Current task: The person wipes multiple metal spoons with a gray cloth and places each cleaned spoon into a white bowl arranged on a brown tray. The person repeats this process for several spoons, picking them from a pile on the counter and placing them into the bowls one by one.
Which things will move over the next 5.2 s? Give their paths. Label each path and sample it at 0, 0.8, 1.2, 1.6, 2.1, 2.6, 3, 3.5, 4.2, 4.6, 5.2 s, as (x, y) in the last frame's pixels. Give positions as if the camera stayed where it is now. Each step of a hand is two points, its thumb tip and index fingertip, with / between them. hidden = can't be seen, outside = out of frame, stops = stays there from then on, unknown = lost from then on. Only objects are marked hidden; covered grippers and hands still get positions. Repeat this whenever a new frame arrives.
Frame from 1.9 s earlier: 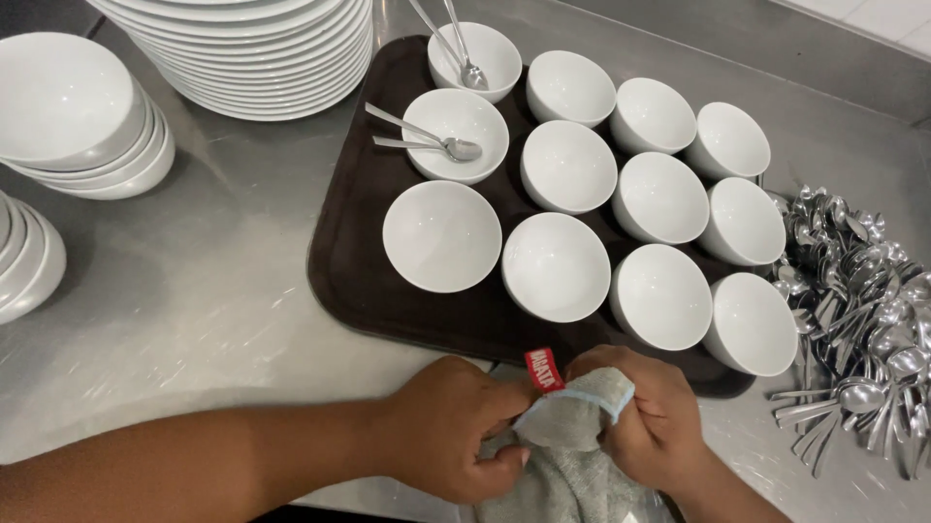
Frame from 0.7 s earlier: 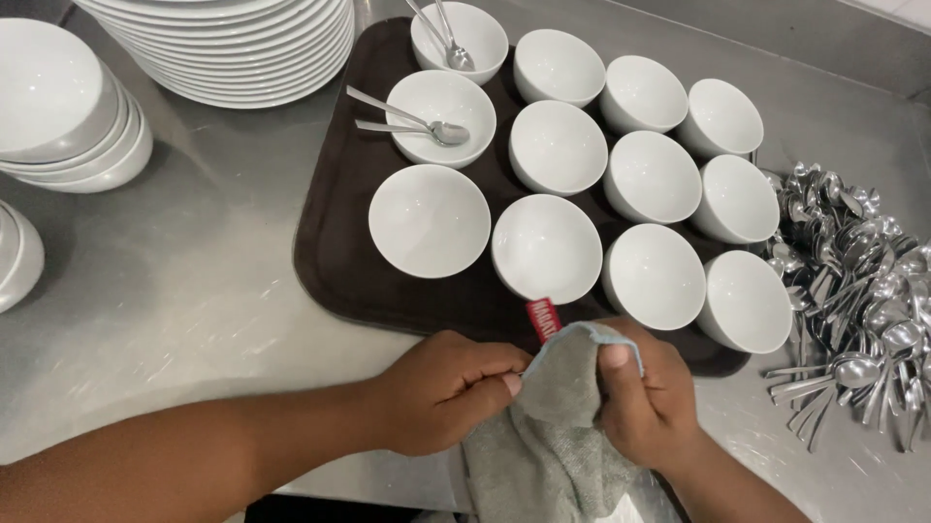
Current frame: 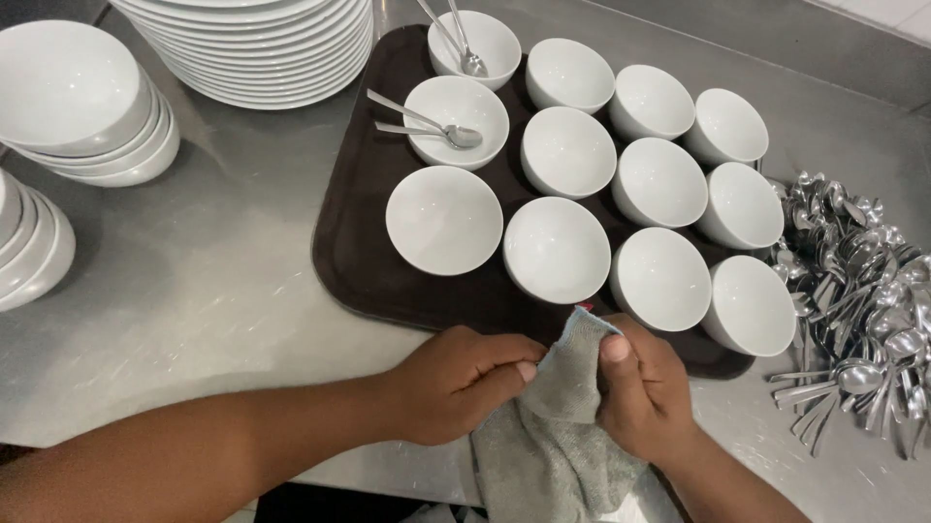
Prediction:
gray cloth with red tag: (560, 433) (556, 455) (556, 443) (548, 445) (550, 435) (569, 432) (556, 428) (567, 452) (652, 455) (652, 455) (581, 468)
metal spoon: (561, 356) (562, 358) (562, 353) (556, 337) (536, 307) (516, 276) (499, 250) (407, 222) (410, 224) (400, 227) (400, 227)
left hand: (529, 368)/(545, 385) (530, 358)/(561, 366) (536, 358)/(552, 375) (529, 354)/(552, 351) (532, 371)/(560, 365) (522, 414)/(518, 400) (473, 256)/(498, 231) (395, 224)/(423, 210) (425, 211)/(414, 179) outside/(585, 467) (527, 483)/(502, 451)
right hand: (613, 339)/(599, 376) (540, 394)/(569, 317) (598, 343)/(564, 329) (569, 373)/(680, 280) (613, 338)/(577, 360) (604, 328)/(620, 375) (572, 369)/(572, 353) (519, 407)/(506, 385) outside (877, 378)/(912, 379) (879, 378)/(889, 388)

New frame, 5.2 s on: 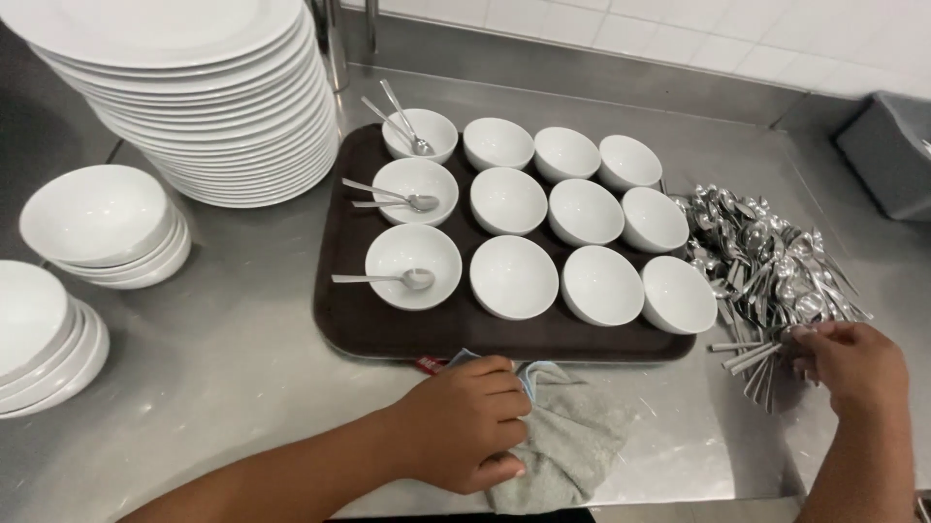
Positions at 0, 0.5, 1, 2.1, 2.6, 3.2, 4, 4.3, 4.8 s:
gray cloth with red tag: (560, 436) (552, 435) (527, 426) (517, 416) (523, 419) (529, 428) (518, 393) (511, 380) (524, 394)
metal spoon: (771, 349) (783, 332) (504, 348) hidden (521, 329) (508, 339) hidden hidden hidden
left hand: (522, 463)/(497, 442) (534, 451)/(537, 395) (506, 380)/(498, 404) (504, 359)/(497, 381) (498, 363)/(487, 398) (499, 362)/(502, 382) (499, 384)/(479, 398) (501, 351)/(484, 390) (517, 370)/(480, 384)
right hand: (796, 334)/(806, 341) (844, 291)/(831, 318) (529, 349)/(535, 342) (516, 351)/(522, 334) (513, 347)/(527, 330) (529, 350)/(519, 331) (517, 371)/(521, 340) (528, 368)/(510, 351) (543, 358)/(514, 348)

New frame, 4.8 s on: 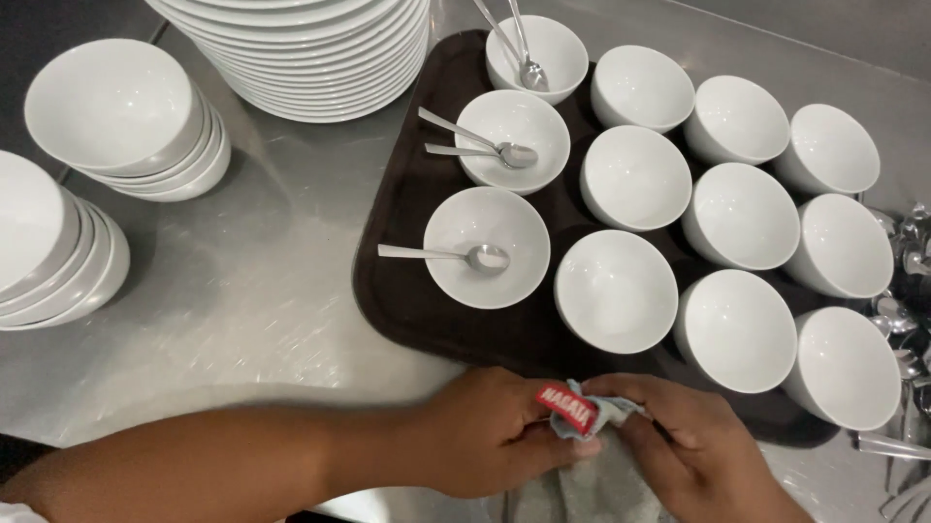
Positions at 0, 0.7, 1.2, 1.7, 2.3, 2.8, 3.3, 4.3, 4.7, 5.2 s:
gray cloth with red tag: (589, 472) (628, 490) (616, 482) (614, 481) (612, 491) (624, 494) (640, 480) (609, 497) (616, 500) (625, 507)
left hand: (590, 448)/(534, 441) (588, 462)/(611, 425) (579, 432)/(588, 427) (577, 427)/(581, 436) (567, 432)/(560, 442) (568, 439)/(559, 442) (575, 421)/(592, 392) (576, 434)/(569, 443) (577, 425)/(595, 415) (577, 424)/(592, 417)
right hand: (624, 418)/(588, 390) (654, 411)/(629, 381) (672, 417)/(627, 374) (683, 423)/(626, 374) (644, 422)/(618, 404) (667, 429)/(619, 394) (693, 396)/(652, 362) (627, 454)/(641, 448) (654, 445)/(618, 427) (661, 448)/(632, 436)

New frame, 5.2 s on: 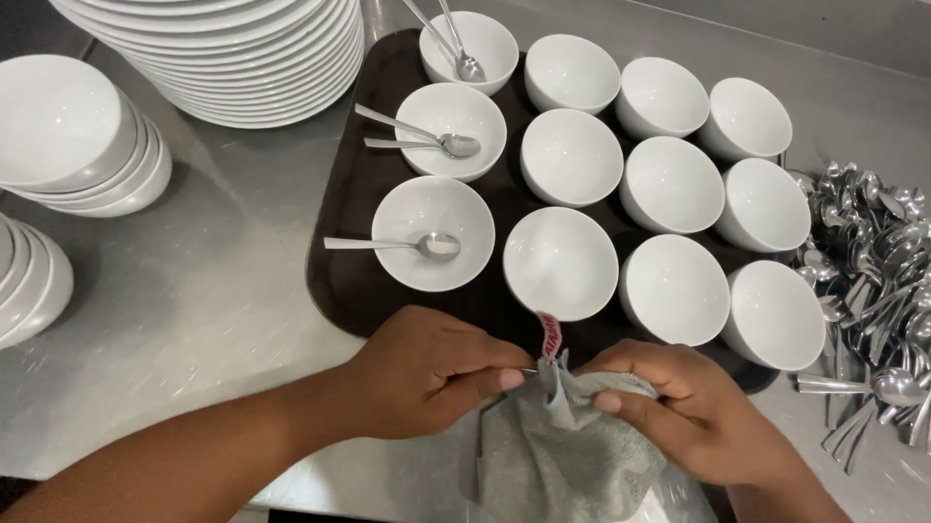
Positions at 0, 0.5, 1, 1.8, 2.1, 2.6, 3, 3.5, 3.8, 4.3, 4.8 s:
gray cloth with red tag: (564, 450) (557, 444) (562, 452) (529, 464) (539, 457) (547, 455) (554, 450) (545, 450) (525, 468) (530, 449) (539, 440)
metal spoon: (529, 370) (527, 375) (526, 373) (526, 395) (526, 405) (532, 394) (525, 381) (522, 386) (518, 382) (513, 376) (509, 363)
left hand: (515, 379)/(531, 372) (516, 375)/(532, 382) (518, 382)/(492, 388) (531, 428)/(485, 424) (517, 412)/(498, 406) (514, 394)/(499, 398) (504, 375)/(482, 387) (498, 376)/(470, 387) (529, 432)/(493, 430) (484, 350)/(478, 360) (484, 333)/(471, 356)
right hand: (599, 396)/(574, 389) (579, 404)/(582, 371) (594, 407)/(589, 380) (517, 426)/(566, 420) (560, 435)/(569, 415) (577, 426)/(575, 416) (581, 413)/(580, 408) (577, 429)/(586, 418) (533, 441)/(563, 450) (564, 424)/(568, 429) (573, 425)/(610, 424)

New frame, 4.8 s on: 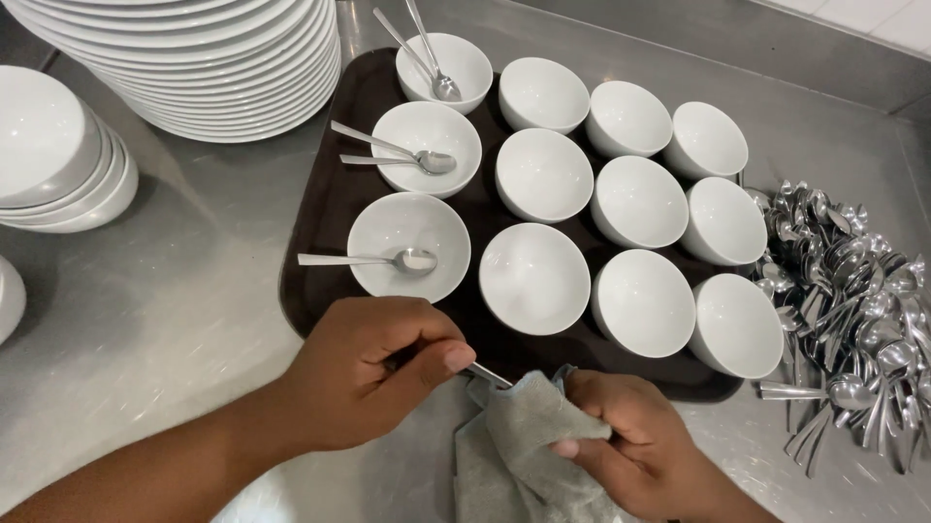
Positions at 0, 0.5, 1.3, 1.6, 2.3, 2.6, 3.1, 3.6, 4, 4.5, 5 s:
gray cloth with red tag: (521, 453) (521, 450) (534, 443) (517, 451) (534, 441) (506, 457) (499, 458) (500, 456) (496, 485) stops
left hand: (466, 348)/(453, 371) (455, 337)/(440, 360) (470, 355)/(445, 374) (455, 337)/(432, 355) (469, 352)/(450, 373) (493, 426)/(461, 426) (501, 425)/(488, 418) (491, 424)/(448, 419) (504, 467)/(474, 456) (497, 457)/(464, 450) (493, 461)/(478, 449)
right hand: (554, 438)/(589, 436) (546, 438)/(562, 417) (586, 416)/(570, 406) (531, 442)/(560, 419) (562, 414)/(564, 409) (531, 451)/(534, 424) (527, 442)/(551, 435) (516, 435)/(550, 442) (510, 455)/(555, 460) (515, 456)/(550, 456) (512, 464)/(539, 465)

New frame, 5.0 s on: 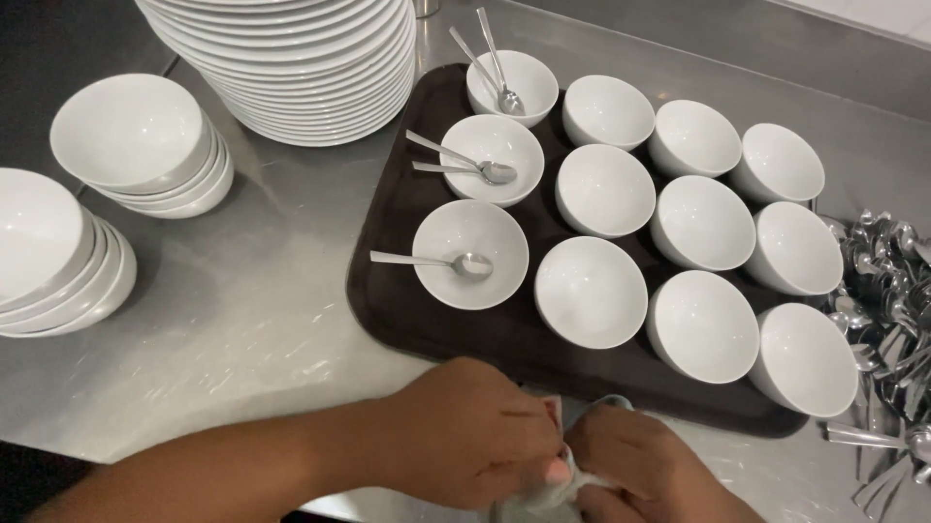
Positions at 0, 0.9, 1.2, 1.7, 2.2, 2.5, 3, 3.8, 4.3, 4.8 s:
gray cloth with red tag: (550, 497) (552, 500) (569, 463) (572, 469) (562, 465) (575, 462) (571, 466) (542, 478) stops
metal spoon: hidden hidden (555, 402) (556, 412) (543, 399) (549, 396) (522, 368) (434, 228) (423, 230) (439, 247)
left hand: (557, 470)/(536, 458) (562, 481)/(534, 468) (535, 394)/(515, 402) (533, 403)/(516, 407) (523, 389)/(508, 395) (533, 393)/(522, 386) (533, 371)/(555, 365) (421, 226)/(411, 244) (417, 225)/(407, 239) (432, 232)/(410, 191)
right hand: (567, 478)/(593, 482) (568, 477)/(605, 479) (609, 449)/(618, 442) (615, 468)/(620, 451) (595, 456)/(586, 446) (634, 447)/(639, 457) (608, 429)/(594, 434) (555, 444)/(601, 466) (548, 451)/(600, 468) (546, 450)/(598, 465)

